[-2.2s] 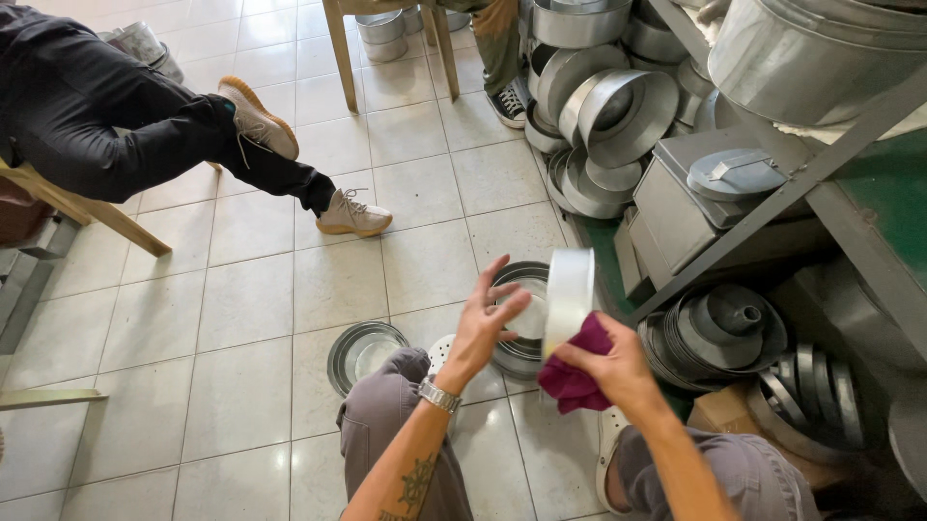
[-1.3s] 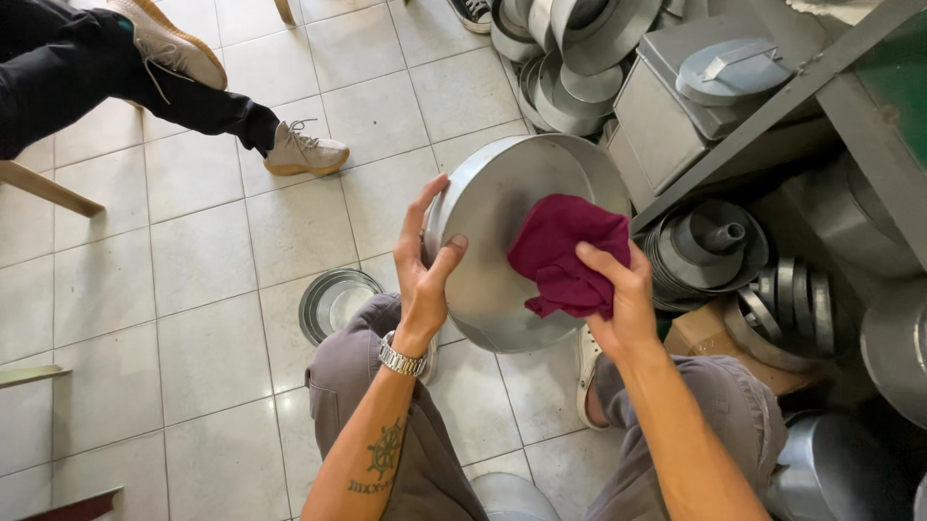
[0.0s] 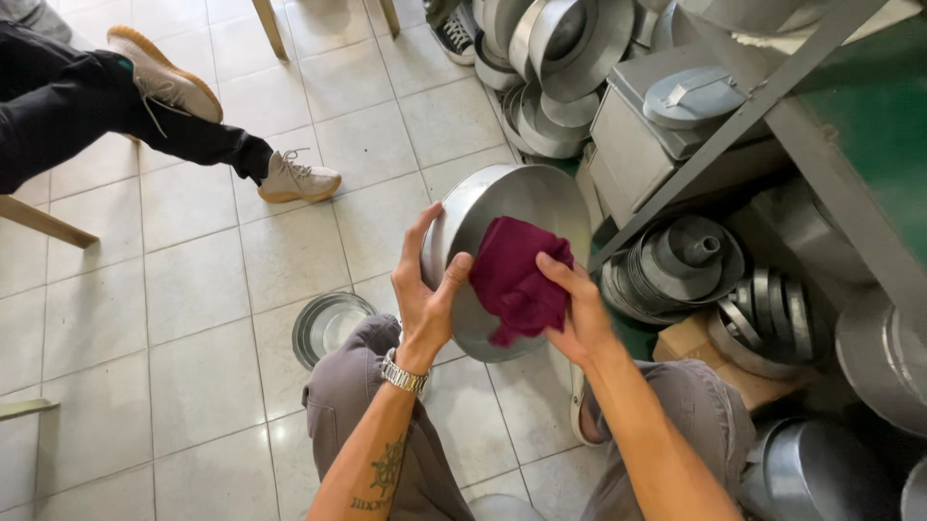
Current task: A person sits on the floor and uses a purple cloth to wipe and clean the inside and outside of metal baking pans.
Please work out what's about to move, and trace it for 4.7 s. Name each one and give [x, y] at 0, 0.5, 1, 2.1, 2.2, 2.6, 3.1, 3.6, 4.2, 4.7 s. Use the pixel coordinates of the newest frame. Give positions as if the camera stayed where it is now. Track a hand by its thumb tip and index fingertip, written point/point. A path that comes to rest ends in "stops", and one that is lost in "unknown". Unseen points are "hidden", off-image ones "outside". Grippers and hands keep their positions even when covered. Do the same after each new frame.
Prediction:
round metal baking pan: [507, 260] [485, 255] [482, 267] [561, 277] [557, 276] [535, 283] [529, 287] [537, 285] [534, 281] [537, 268]
purple cloth: [517, 278] [505, 292] [510, 305] [589, 296] [582, 301] [552, 313] [537, 336] [568, 304] [558, 300] [554, 297]
left hand: [474, 256]/[438, 202] [464, 251]/[423, 199] [462, 256]/[425, 206] [553, 327]/[541, 244] [555, 326]/[531, 233] [551, 344]/[516, 236] [532, 316]/[494, 240] [524, 332]/[513, 258] [526, 327]/[509, 243] [526, 324]/[511, 230]
right hand: [532, 252]/[523, 239] [508, 292]/[509, 274] [512, 282]/[511, 272] [582, 243]/[591, 250] [565, 255]/[580, 259] [521, 263]/[544, 276] [516, 317]/[526, 316] [577, 248]/[578, 255] [551, 263]/[554, 257] [556, 243]/[562, 258]

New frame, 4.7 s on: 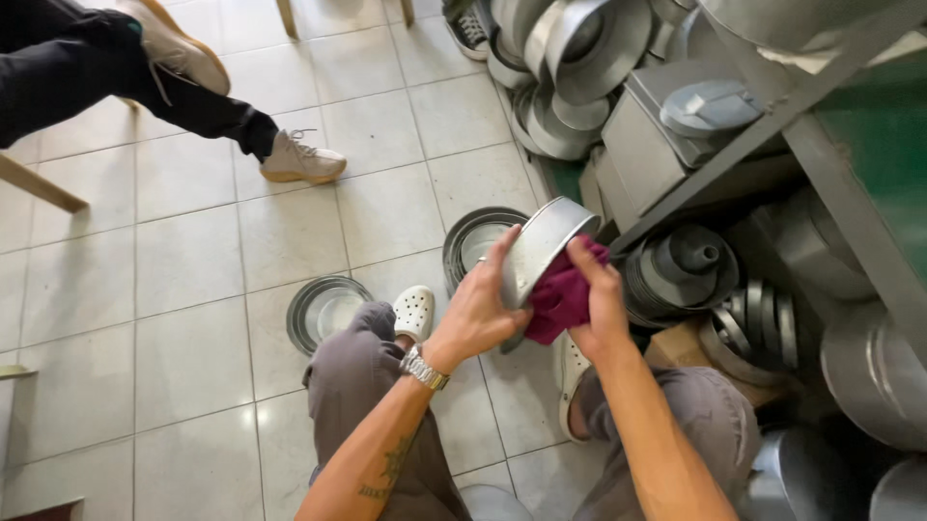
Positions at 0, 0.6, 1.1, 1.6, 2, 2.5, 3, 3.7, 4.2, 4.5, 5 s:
round metal baking pan: [547, 263] [564, 274] [561, 275] [555, 273] [557, 274] [568, 275] [571, 280] [572, 271] [558, 274] [556, 273] [562, 268]
purple cloth: [562, 294] [583, 294] [567, 309] [567, 299] [571, 302] [598, 290] [584, 303] [590, 290] [555, 305] [574, 294] [556, 312]
left hand: [535, 318]/[525, 225] [541, 324]/[543, 243] [537, 322]/[536, 239] [520, 318]/[534, 233] [525, 319]/[540, 236] [534, 326]/[549, 242] [547, 323]/[553, 241] [538, 322]/[550, 239] [535, 315]/[536, 230] stops
right hand: [568, 241]/[572, 256] [592, 248]/[589, 250] [567, 262]/[569, 260] [577, 248]/[575, 252] [585, 250]/[579, 249] [610, 239]/[600, 242] [591, 251]/[588, 249] [609, 240]/[595, 236] [553, 267]/[565, 266] [584, 246]/[581, 246] [562, 263]/[565, 261]

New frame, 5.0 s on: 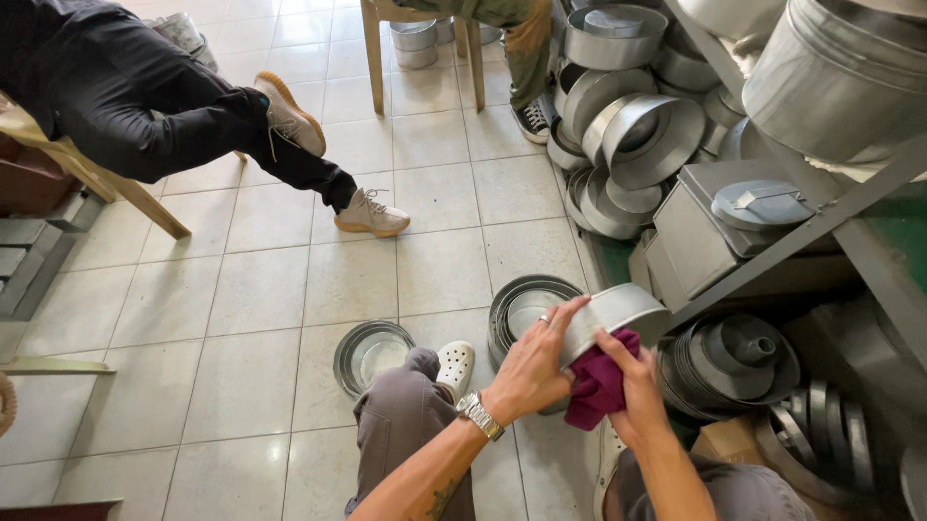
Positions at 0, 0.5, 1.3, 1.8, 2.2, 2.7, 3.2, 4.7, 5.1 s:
round metal baking pan: [608, 336] [607, 342] [589, 386] [531, 359] [528, 368] [558, 353] [548, 354] [585, 357] [591, 358]
purple cloth: [598, 379] [637, 368] [635, 355] [565, 334] [570, 326] [609, 351] [588, 347] [642, 339] [644, 336]
left hand: [566, 377]/[587, 300] [567, 374]/[591, 296] [576, 365]/[559, 370] [537, 316]/[543, 339] [550, 310]/[553, 339] [543, 329]/[560, 328] [536, 310]/[542, 348] [550, 345]/[570, 348] [554, 354]/[567, 364]
right hand: [608, 331]/[611, 330] [645, 310]/[636, 316] [617, 369]/[615, 340] [559, 376]/[544, 337] [569, 362]/[548, 326] [614, 351]/[617, 310] [613, 336]/[589, 303] [661, 330]/[653, 306] [667, 323]/[646, 307]

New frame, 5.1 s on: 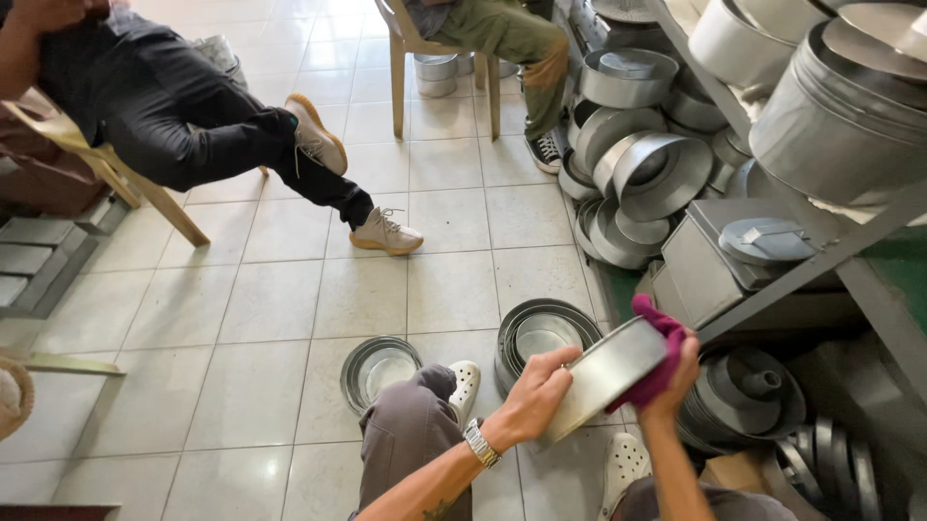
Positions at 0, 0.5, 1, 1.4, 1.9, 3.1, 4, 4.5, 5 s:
round metal baking pan: [603, 376] [570, 343] [548, 403] [557, 389] [549, 385] [581, 352] [601, 388] [568, 341] [593, 356]
purple cloth: [655, 357] [652, 382] [636, 421] [618, 438] [606, 449] [691, 346] [573, 347] [567, 388] [571, 405]
left hand: [568, 370]/[580, 380] [592, 354]/[582, 372] [561, 351]/[540, 372] [551, 323]/[520, 345] [541, 310]/[524, 326] [530, 326]/[522, 279] [565, 332]/[562, 299] [551, 340]/[538, 294] [573, 333]/[554, 300]
right hand: [677, 345]/[657, 329] [651, 359]/[644, 334] [630, 368]/[632, 401] [613, 407]/[620, 421] [597, 448]/[599, 444] [724, 346]/[728, 335] [557, 369]/[553, 339] [580, 402]/[577, 397] [565, 385]/[562, 359]

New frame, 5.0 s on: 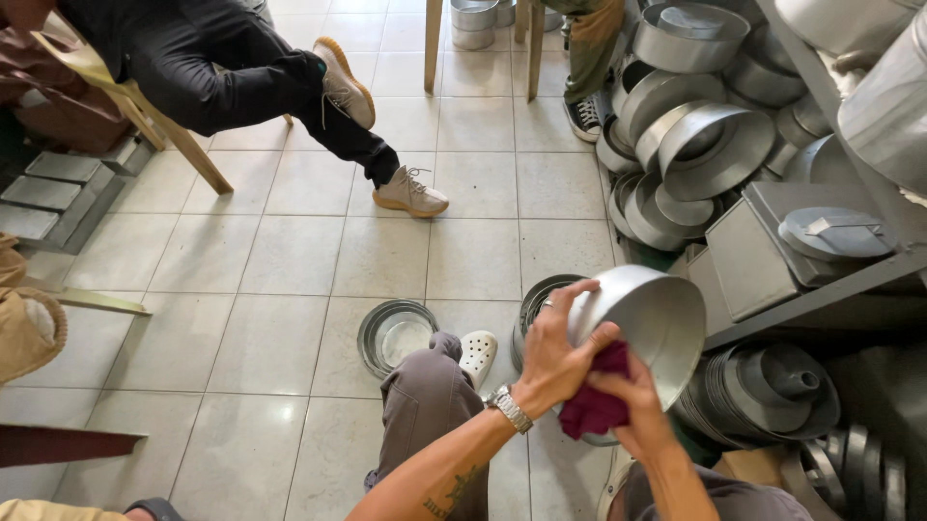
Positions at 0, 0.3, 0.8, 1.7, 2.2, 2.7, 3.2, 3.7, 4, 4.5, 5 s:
round metal baking pan: [630, 347] [621, 337] [628, 358] [618, 344] [623, 339] [641, 355] [637, 378] [626, 346] [655, 356] [610, 329] [633, 341]
purple cloth: [597, 394] [658, 354] [718, 343] [592, 445] [605, 400] [602, 367] [583, 339] [597, 394] [623, 392] [576, 398] [571, 398]
left hand: [616, 323]/[595, 285] [591, 297]/[573, 266] [605, 309]/[589, 281] [612, 326]/[590, 291] [582, 298]/[571, 273] [579, 292]/[576, 276] [594, 310]/[593, 292] [624, 330]/[599, 288] [639, 343]/[621, 306] [581, 295]/[556, 263] [593, 324]/[569, 268]
right hand: [594, 373]/[592, 346] [694, 353]/[693, 341] [735, 361]/[745, 341] [583, 418]/[575, 420] [628, 402]/[605, 367] [625, 383]/[620, 328] [564, 392]/[551, 343] [585, 413]/[602, 434] [632, 370]/[620, 362] [588, 427]/[576, 399] [566, 422]/[571, 390]

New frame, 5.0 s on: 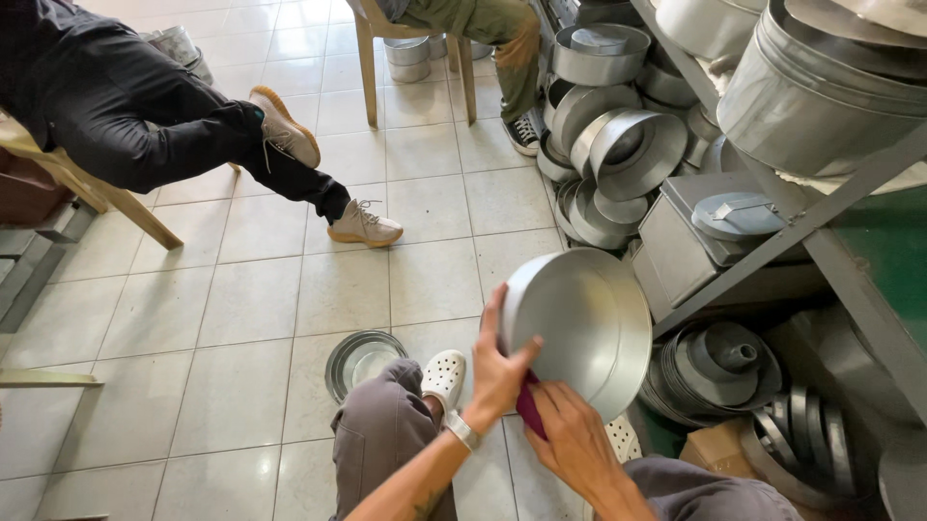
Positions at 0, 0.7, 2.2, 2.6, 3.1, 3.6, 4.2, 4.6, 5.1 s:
round metal baking pan: [577, 340] [545, 335] [601, 357] [588, 361] [576, 348] [577, 352] [576, 348] [586, 349] [593, 352]
purple cloth: [530, 404] [522, 419] [644, 367] [631, 368] [574, 372] [625, 363] [585, 368] [594, 367] [622, 369]
left hand: [534, 329]/[507, 279] [507, 304]/[491, 269] [571, 399]/[586, 340] [556, 394]/[567, 325] [539, 377]/[543, 318] [525, 379]/[547, 324] [540, 375]/[551, 316] [546, 379]/[557, 316] [546, 387]/[563, 326]
right hand: [529, 428]/[529, 396] [529, 449]/[517, 408] [651, 337]/[651, 336] [642, 342]/[639, 341] [585, 344]/[581, 340] [639, 340]/[636, 337] [601, 347]/[601, 345] [595, 342]/[601, 340] [622, 341]/[626, 343]

